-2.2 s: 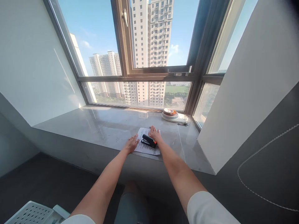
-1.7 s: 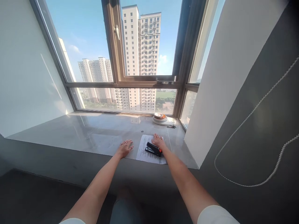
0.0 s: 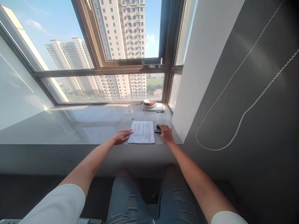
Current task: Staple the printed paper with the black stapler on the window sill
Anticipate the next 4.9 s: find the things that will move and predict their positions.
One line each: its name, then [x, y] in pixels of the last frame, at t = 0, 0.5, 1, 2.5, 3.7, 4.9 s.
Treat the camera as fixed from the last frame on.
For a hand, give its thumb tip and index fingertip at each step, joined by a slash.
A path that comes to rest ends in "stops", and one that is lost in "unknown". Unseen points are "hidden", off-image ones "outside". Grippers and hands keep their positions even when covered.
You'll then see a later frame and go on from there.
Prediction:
black stapler: [159, 129] [158, 130] [157, 128] [153, 129] stops
right hand: [163, 130]/[158, 125] [159, 130]/[155, 125] [158, 128]/[154, 123] [153, 129]/[149, 125] stops

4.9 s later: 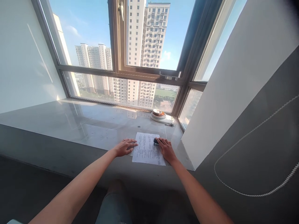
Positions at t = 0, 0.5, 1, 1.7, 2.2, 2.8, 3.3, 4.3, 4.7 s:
black stapler: [157, 142] [157, 143] [157, 143] [160, 141] [169, 138] [146, 142] [147, 142] [147, 142] [145, 144]
left hand: [134, 149]/[139, 145] [134, 149]/[139, 145] [133, 148]/[139, 145] [133, 148]/[138, 144] [133, 149]/[138, 144] [133, 149]/[138, 144] [133, 149]/[138, 144] [138, 136]/[140, 133] unknown
right hand: [160, 145]/[155, 138] [161, 145]/[155, 139] [161, 146]/[154, 140] [164, 145]/[159, 136] [171, 141]/[172, 133] [150, 144]/[146, 136] [156, 141]/[151, 139] [153, 145]/[149, 140] [149, 148]/[144, 144]

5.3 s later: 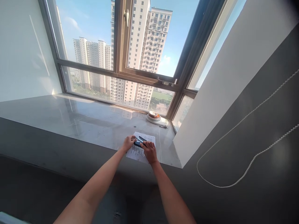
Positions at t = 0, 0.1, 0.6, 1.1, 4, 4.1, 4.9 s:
left hand: [137, 139]/[136, 137] [137, 139]/[136, 137] [136, 137]/[135, 139] [138, 138]/[138, 139] [134, 135]/[127, 139] [134, 135]/[126, 139] [132, 134]/[126, 139]
right hand: [144, 146]/[140, 144] [144, 146]/[140, 144] [145, 146]/[141, 143] [146, 143]/[146, 139] [151, 142]/[155, 141] [151, 142]/[155, 141] [161, 140]/[162, 136]

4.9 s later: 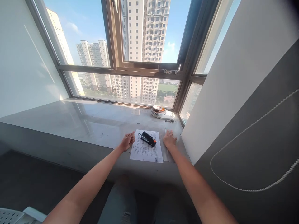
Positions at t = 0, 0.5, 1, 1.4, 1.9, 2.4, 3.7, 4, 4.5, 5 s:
small strip of staples: [138, 123] hidden hidden hidden [136, 131] [138, 130] hidden hidden hidden hidden
left hand: [135, 131]/[130, 137] [135, 125]/[139, 123] [134, 127]/[138, 125] [133, 129]/[135, 129] [136, 133]/[137, 133] [138, 133]/[141, 131] [140, 136]/[142, 134] [140, 137]/[142, 136] [139, 136]/[141, 137] [137, 133]/[140, 133]
right hand: [167, 135]/[168, 130] [166, 136]/[166, 133] [166, 135]/[166, 133] [166, 136]/[166, 133] [156, 138]/[154, 134] [153, 143]/[152, 137] stops

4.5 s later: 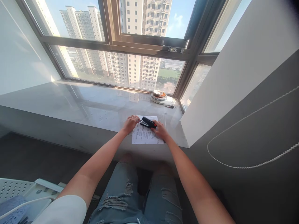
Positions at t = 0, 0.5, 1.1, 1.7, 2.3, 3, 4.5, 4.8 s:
black stapler: [148, 123] [149, 123] [149, 123] [148, 123] [148, 123] [149, 122] [156, 126] [163, 123]
printed paper: [147, 130] [147, 130] [147, 130] [147, 130] [147, 130] [147, 130] [154, 133] [159, 129]
left hand: [138, 121]/[140, 122] [136, 118]/[139, 118] [139, 120]/[141, 120] [139, 120]/[140, 120] [141, 120]/[141, 118] [140, 121]/[141, 120] [129, 121]/[132, 117] [118, 122]/[119, 118]
right hand: [152, 128]/[151, 122] [152, 128]/[151, 122] [152, 128]/[151, 123] [152, 128]/[151, 123] [152, 128]/[152, 123] [152, 128]/[152, 123] [158, 130]/[159, 125] [168, 122]/[168, 121]

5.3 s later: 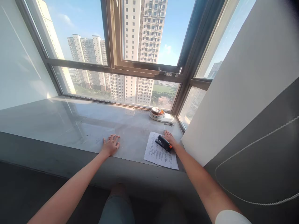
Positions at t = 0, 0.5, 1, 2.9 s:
printed paper: [161, 150] [134, 141] [154, 159] [154, 159]
left hand: [118, 142]/[120, 138] [118, 143]/[120, 138] [115, 141]/[119, 138] [127, 144]/[128, 147]
right hand: [162, 136]/[163, 132] [137, 129]/[136, 126] [139, 132]/[140, 126] [159, 149]/[161, 156]

